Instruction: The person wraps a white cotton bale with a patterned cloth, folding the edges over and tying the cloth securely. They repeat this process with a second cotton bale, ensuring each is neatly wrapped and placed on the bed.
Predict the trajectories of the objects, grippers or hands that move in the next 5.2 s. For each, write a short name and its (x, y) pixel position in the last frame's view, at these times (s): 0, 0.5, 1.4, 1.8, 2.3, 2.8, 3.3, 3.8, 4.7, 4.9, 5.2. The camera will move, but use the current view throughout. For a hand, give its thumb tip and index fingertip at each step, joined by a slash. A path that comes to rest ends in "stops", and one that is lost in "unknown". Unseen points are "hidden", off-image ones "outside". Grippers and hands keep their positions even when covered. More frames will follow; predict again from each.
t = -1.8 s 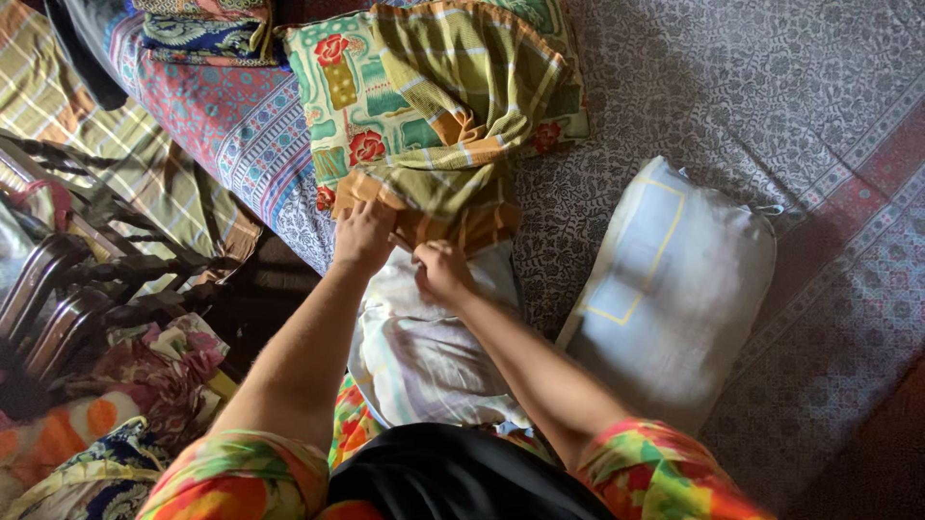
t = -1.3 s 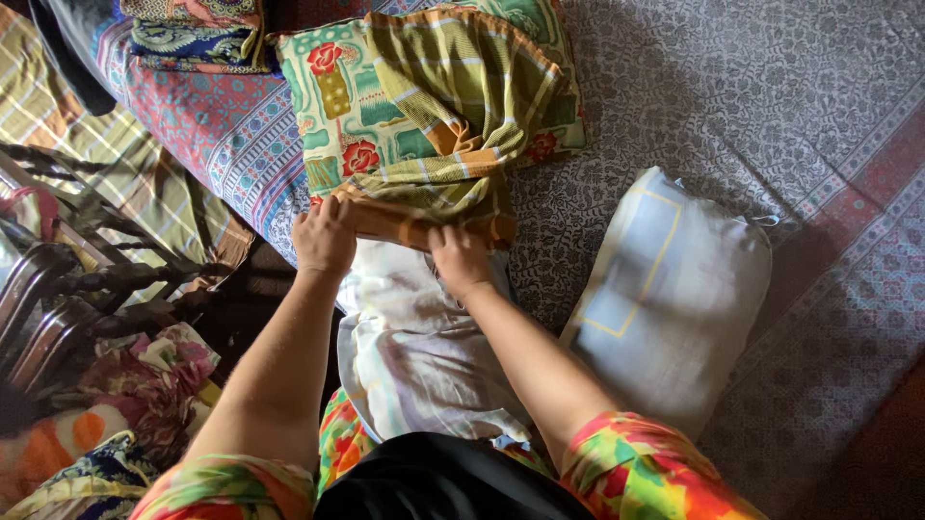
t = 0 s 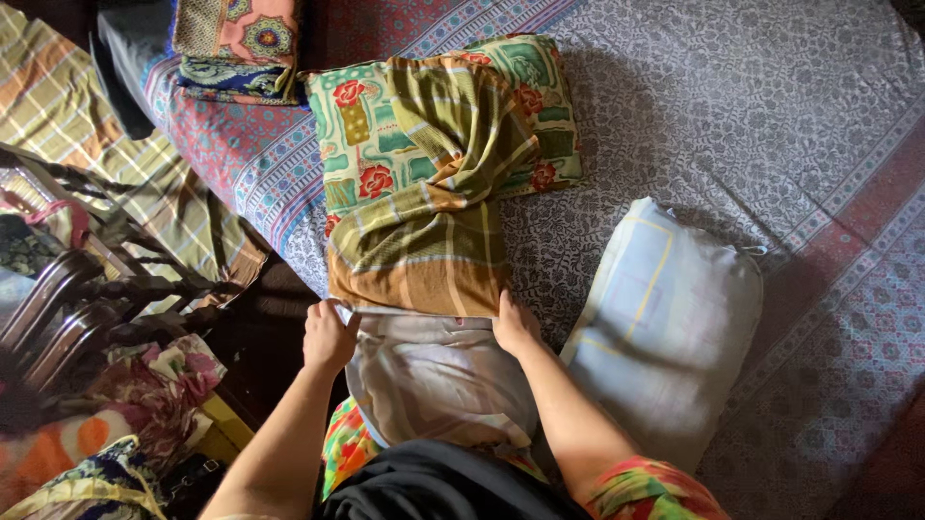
white cotton bale (pillow): (438, 373) (436, 382) (445, 353) (485, 340) (488, 328) (479, 331) (479, 361) (476, 365) (477, 400) (477, 401) (462, 396)
olive and orange plaid cloth cover: (441, 195) (441, 199) (428, 181) (466, 178) (479, 169) (473, 165) (472, 186) (464, 197) (454, 219) stops
left hand: (358, 318)/(334, 305) (386, 331)/(393, 351) (493, 334)/(484, 323) (476, 346)/(472, 342) (445, 288)/(436, 280) (451, 286)/(439, 263) (437, 288)/(448, 282) (399, 304)/(402, 299) (419, 347)/(427, 343) (421, 354)/(431, 348) (383, 340)/(381, 309)
right hand: (496, 317)/(507, 290) (437, 321)/(434, 293) (482, 280)/(491, 237) (544, 302)/(549, 283) (534, 252)/(547, 219) (505, 225)/(505, 232) (474, 296)/(476, 286) (520, 271)/(516, 277) (480, 328)/(487, 334) (488, 320)/(487, 325) (484, 357)/(483, 359)

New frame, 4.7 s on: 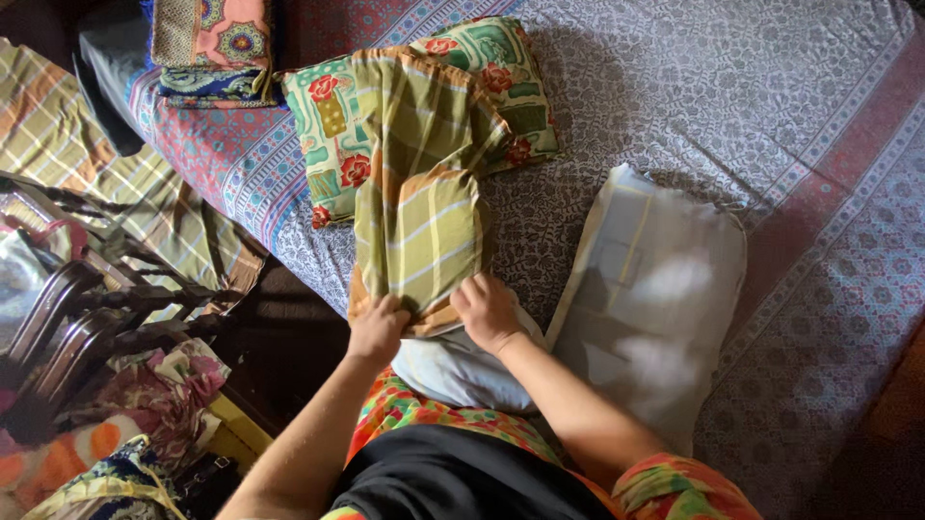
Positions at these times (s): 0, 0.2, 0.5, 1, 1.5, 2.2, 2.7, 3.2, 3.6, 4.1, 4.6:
white cotton bale (pillow): (460, 368) (461, 371) (447, 369) (459, 337) (465, 346) (467, 332) (443, 342) (441, 344) (437, 381) (444, 366) (445, 346)
olive and orange plaid cloth cover: (422, 195) (420, 193) (423, 198) (438, 179) (448, 184) (445, 168) (430, 199) (421, 200) (417, 240) (427, 237) (427, 226)
left hand: (400, 324)/(408, 320) (403, 332)/(413, 326) (366, 322)/(361, 292) (360, 305)/(361, 292) (395, 320)/(385, 310) (393, 264)/(398, 268) (355, 286)/(358, 298) (341, 270)/(340, 263) (331, 346)/(334, 340) (316, 364)/(310, 351) (377, 313)/(392, 311)
right hand: (455, 297)/(463, 302) (464, 290)/(464, 296) (466, 329)/(464, 332) (532, 280)/(536, 264) (523, 287)/(538, 268) (534, 267)/(528, 260) (523, 319)/(518, 316) (509, 279)/(501, 282) (530, 329)/(533, 331) (543, 338)/(549, 338) (497, 308)/(481, 312)

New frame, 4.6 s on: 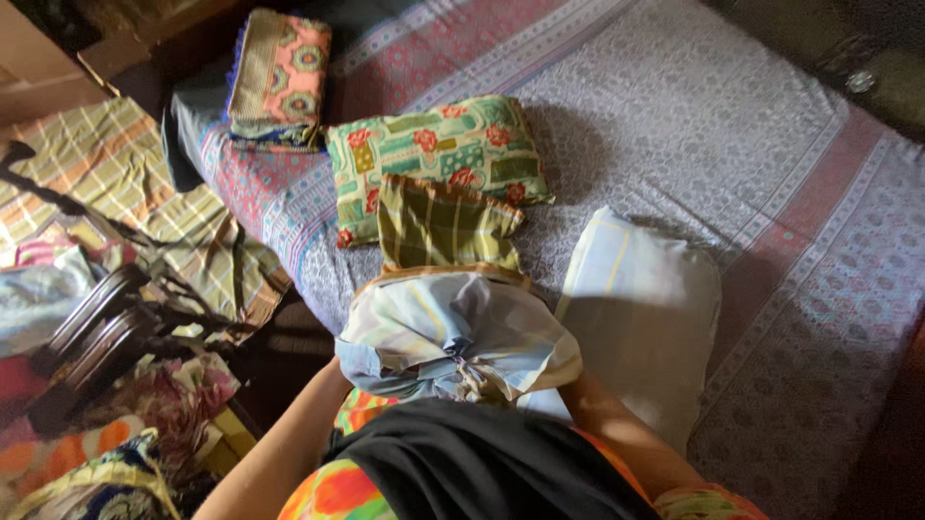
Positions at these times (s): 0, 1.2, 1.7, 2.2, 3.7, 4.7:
white cotton bale (pillow): (455, 335) (448, 157) (456, 137) (443, 140) (444, 129) (481, 173)
olive and orange plaid cloth cover: (448, 231) (463, 266) (441, 319) (466, 300) (520, 273) (415, 270)
left hand: (399, 304)/(411, 306) (292, 143)/(318, 138) (261, 107)/(291, 122) (234, 112)/(264, 107) (308, 119)/(315, 125) (367, 102)/(375, 127)
right hand: (502, 300)/(488, 305) (608, 129)/(592, 107) (627, 126)/(607, 127) (649, 77)/(635, 52) (610, 85)/(624, 66) (571, 182)/(574, 179)

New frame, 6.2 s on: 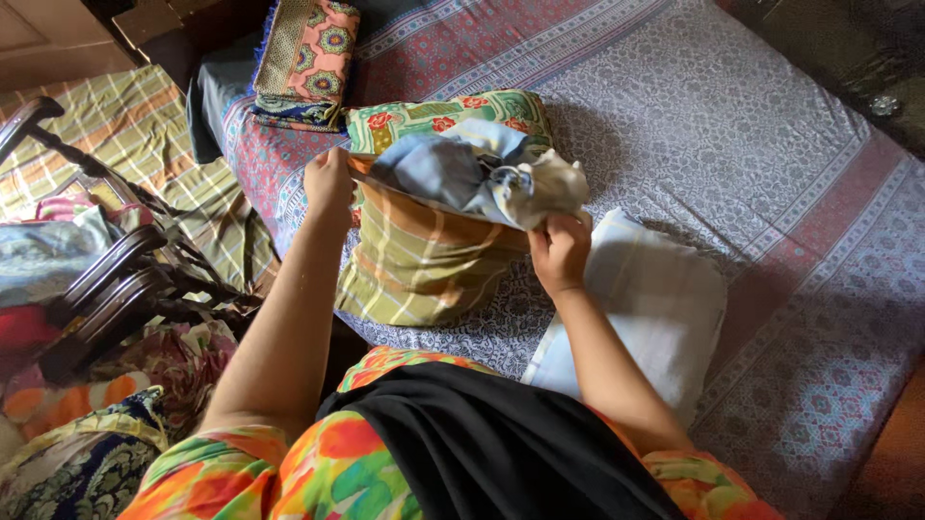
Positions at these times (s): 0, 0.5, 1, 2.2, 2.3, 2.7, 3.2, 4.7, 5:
white cotton bale (pillow): (470, 176) (478, 131) (507, 150) (425, 339) (426, 334) (424, 337) (428, 347) (445, 350) (469, 199)
olive and orange plaid cloth cover: (426, 260) (446, 257) (466, 272) (415, 259) (416, 258) (418, 256) (431, 274) (440, 287) (463, 263)
left hand: (340, 153)/(352, 162) (349, 91)/(362, 98) (375, 84)/(384, 106) (382, 281)/(366, 241) (382, 285)/(375, 258) (390, 255)/(378, 252) (402, 306)/(378, 306) (373, 312)/(387, 328) (382, 184)/(387, 199)
right hand: (531, 220)/(542, 231) (580, 139)/(580, 184) (575, 180)/(587, 216) (443, 287)/(450, 282) (448, 277)/(453, 278) (457, 265)/(467, 271) (511, 298)/(508, 296) (536, 325)/(525, 333) (557, 195)/(545, 192)

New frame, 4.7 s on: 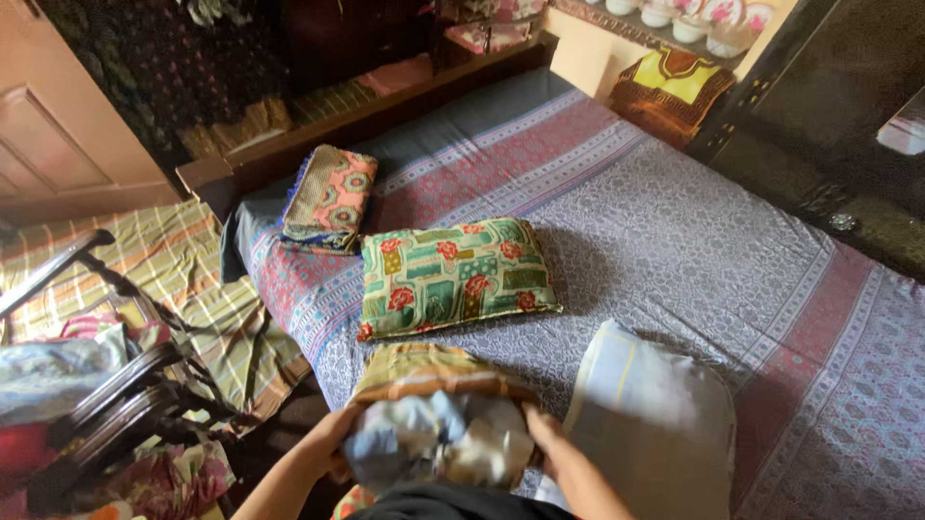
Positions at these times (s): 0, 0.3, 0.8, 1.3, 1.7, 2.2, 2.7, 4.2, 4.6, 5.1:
white cotton bale (pillow): (437, 438) (456, 287) (465, 208) (460, 176) (461, 181) (465, 307) hidden (425, 442) stops
olive and orange plaid cloth cover: (431, 373) (452, 348) (458, 284) (460, 257) (461, 244) (471, 325) (438, 350) (450, 338) (445, 349) (442, 350)
left hand: (365, 400)/(378, 417) (376, 276)/(380, 289) (383, 179)/(394, 184) (351, 129)/(361, 129) (346, 135)/(352, 149) (377, 231)/(385, 239) (417, 346)/(412, 334) (388, 346)/(368, 345) (376, 372)/(367, 375) (368, 376)/(363, 364)
right hand: (526, 409)/(516, 418) (537, 282)/(526, 278) (541, 198)/(530, 200) (571, 147)/(562, 153) (592, 135)/(593, 129) (579, 231)/(573, 248) (513, 328)/(515, 334) (498, 375)/(514, 362) (508, 398)/(511, 394) (504, 424)/(505, 427)

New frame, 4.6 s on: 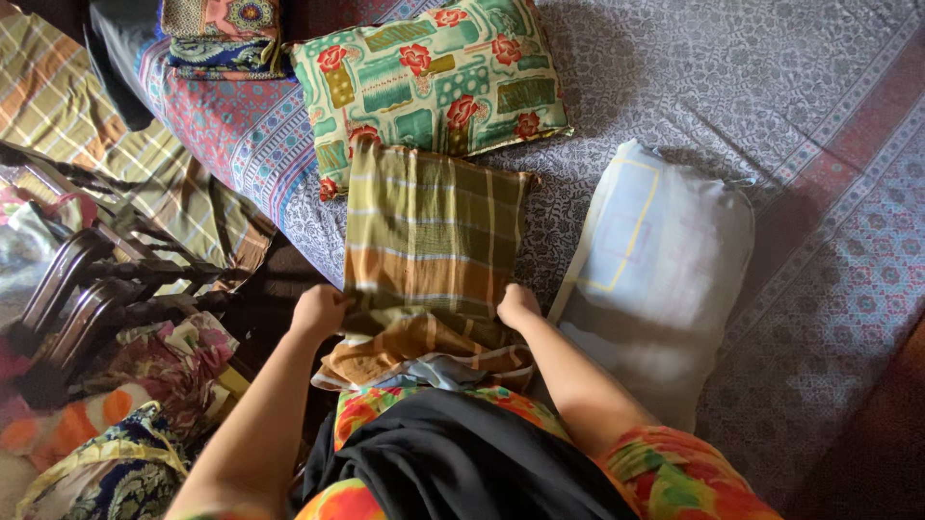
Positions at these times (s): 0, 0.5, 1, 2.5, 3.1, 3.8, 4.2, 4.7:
white cotton bale (pillow): (431, 376) (425, 380) (430, 378) (468, 290) (496, 164) (547, 202) (574, 189) (553, 189)
olive and orange plaid cloth cover: (431, 263) (427, 272) (431, 274) (461, 254) (517, 267) (534, 285) (558, 285) (535, 277)
left hand: (353, 302)/(344, 305) (345, 315)/(335, 300) (403, 310)/(408, 299) (373, 258)/(379, 261) (373, 170)/(382, 162) (473, 241)/(487, 242) (443, 234)/(455, 234) (420, 207)/(435, 179)
right hand: (509, 304)/(512, 296) (508, 338)/(508, 338) (484, 313)/(481, 301) (577, 239)/(589, 232) (683, 159)/(677, 149) (561, 227)/(567, 222) (805, 147)/(782, 167) (661, 212)/(704, 191)

